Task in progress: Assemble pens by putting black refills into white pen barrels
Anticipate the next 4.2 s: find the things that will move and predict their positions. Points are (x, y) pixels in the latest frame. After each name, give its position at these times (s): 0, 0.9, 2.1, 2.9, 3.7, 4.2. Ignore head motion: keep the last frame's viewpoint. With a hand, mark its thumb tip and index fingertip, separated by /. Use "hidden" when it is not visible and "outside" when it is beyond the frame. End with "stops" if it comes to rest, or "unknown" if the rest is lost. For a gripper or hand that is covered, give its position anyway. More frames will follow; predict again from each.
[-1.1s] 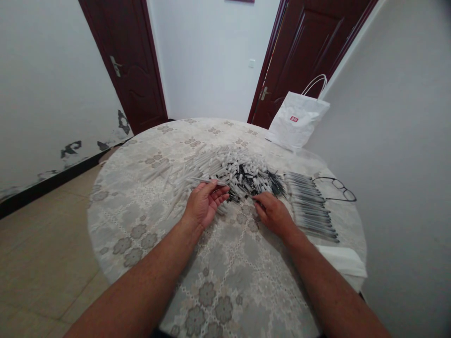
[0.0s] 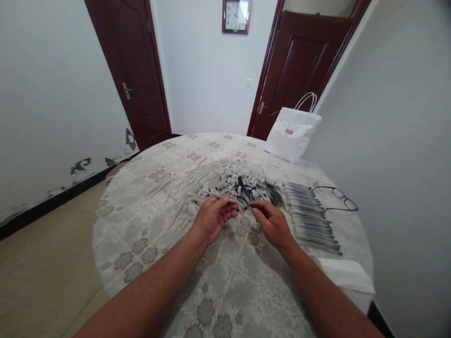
white pen barrel: (225, 200) (234, 201) stops
left hand: (231, 198)/(229, 198) (244, 202)/(242, 201) (248, 206)/(246, 204) stops
right hand: (254, 211)/(251, 206) (256, 209)/(256, 206) (257, 209)/(255, 214) stops

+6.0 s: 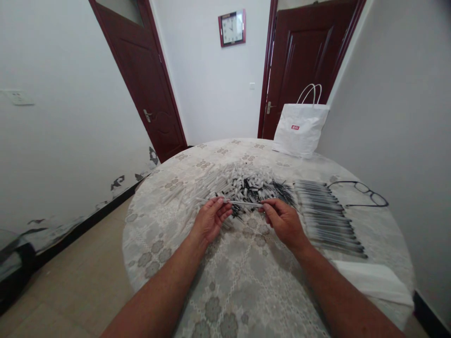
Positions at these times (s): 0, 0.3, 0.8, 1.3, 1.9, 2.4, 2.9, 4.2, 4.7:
white pen barrel: (244, 204) (241, 206) (240, 206) (240, 207) (321, 202) (317, 203) hidden hidden hidden
left hand: (224, 201)/(222, 200) (226, 201)/(224, 200) (226, 200)/(224, 199) (232, 203)/(230, 201) (230, 203)/(229, 203) (227, 201)/(226, 202) (227, 202)/(226, 203) (230, 209)/(233, 210) (239, 214)/(240, 212)
right hand: (265, 206)/(260, 204) (259, 212)/(255, 208) (256, 210)/(254, 211) (255, 213)/(253, 212) (331, 205)/(328, 204) (331, 208)/(327, 204) (287, 213)/(281, 210) (253, 217)/(254, 219) (246, 221)/(247, 223)

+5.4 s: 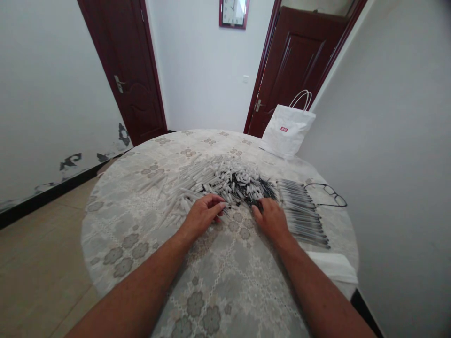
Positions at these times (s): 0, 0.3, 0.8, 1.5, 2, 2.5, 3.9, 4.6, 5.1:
black pen refill: hidden (255, 204) (253, 204) (256, 209) (265, 207) (253, 217) (241, 212) (236, 214) (236, 213)
left hand: (226, 205)/(225, 204) (226, 205)/(225, 204) (226, 204)/(225, 204) (229, 225)/(234, 223) (191, 188)/(193, 186) (191, 225)/(192, 224) (218, 191)/(213, 192) (213, 191)/(208, 191) (215, 192)/(209, 192)
right hand: (255, 206)/(258, 204) (254, 207)/(256, 207) (255, 208)/(252, 205) (256, 211)/(252, 211) (270, 206)/(269, 202) (253, 215)/(252, 217) (246, 223)/(245, 225) stops

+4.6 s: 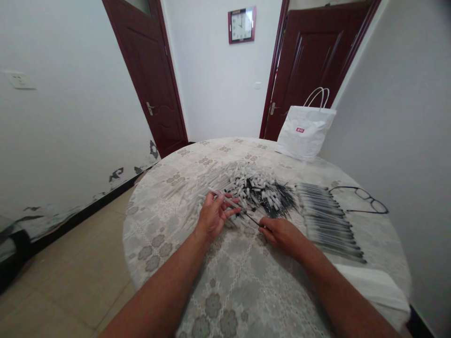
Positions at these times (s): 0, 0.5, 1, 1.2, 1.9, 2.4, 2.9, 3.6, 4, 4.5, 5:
white pen barrel: (228, 200) (227, 200) (235, 206) (240, 210) (232, 201) (227, 202) (222, 201) (220, 201) (226, 202) (232, 203) (231, 202)
small pen tip: hidden hidden hidden hidden hidden hidden hidden hidden (263, 210) (252, 206) (249, 207)
left hand: (226, 195)/(222, 195) (228, 196)/(223, 196) (238, 203)/(234, 204) (244, 210)/(243, 212) (231, 199)/(233, 202) (226, 197)/(227, 200) (222, 195)/(223, 199) (222, 196)/(223, 201) (230, 199)/(230, 204) stops
right hand: (261, 230)/(262, 232) (261, 230)/(261, 231) (259, 226)/(253, 221) (258, 227)/(253, 217) (277, 208)/(274, 207) (268, 221)/(266, 218) (256, 218)/(251, 214) (252, 220)/(253, 219) (265, 214)/(263, 213) (254, 208)/(253, 206) (251, 209)/(251, 208)

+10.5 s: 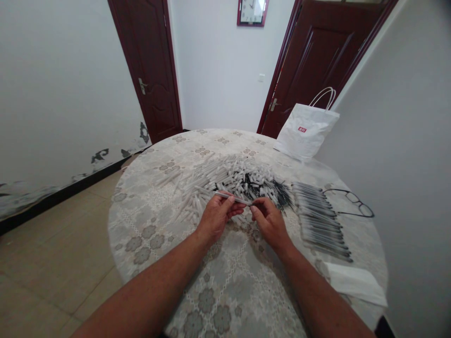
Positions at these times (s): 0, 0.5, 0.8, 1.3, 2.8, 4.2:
white pen barrel: (233, 197) (234, 199) (234, 200) (235, 199) (250, 210) (263, 221)
left hand: (236, 197)/(232, 197) (236, 198)/(234, 198) (237, 199)/(234, 199) (238, 198)/(234, 198) (257, 215)/(255, 214) (256, 218)/(254, 215)
right hand: (253, 207)/(253, 206) (254, 207)/(253, 209) (257, 205)/(253, 216) (257, 205)/(254, 212) (263, 220)/(260, 221) (282, 238)/(276, 231)

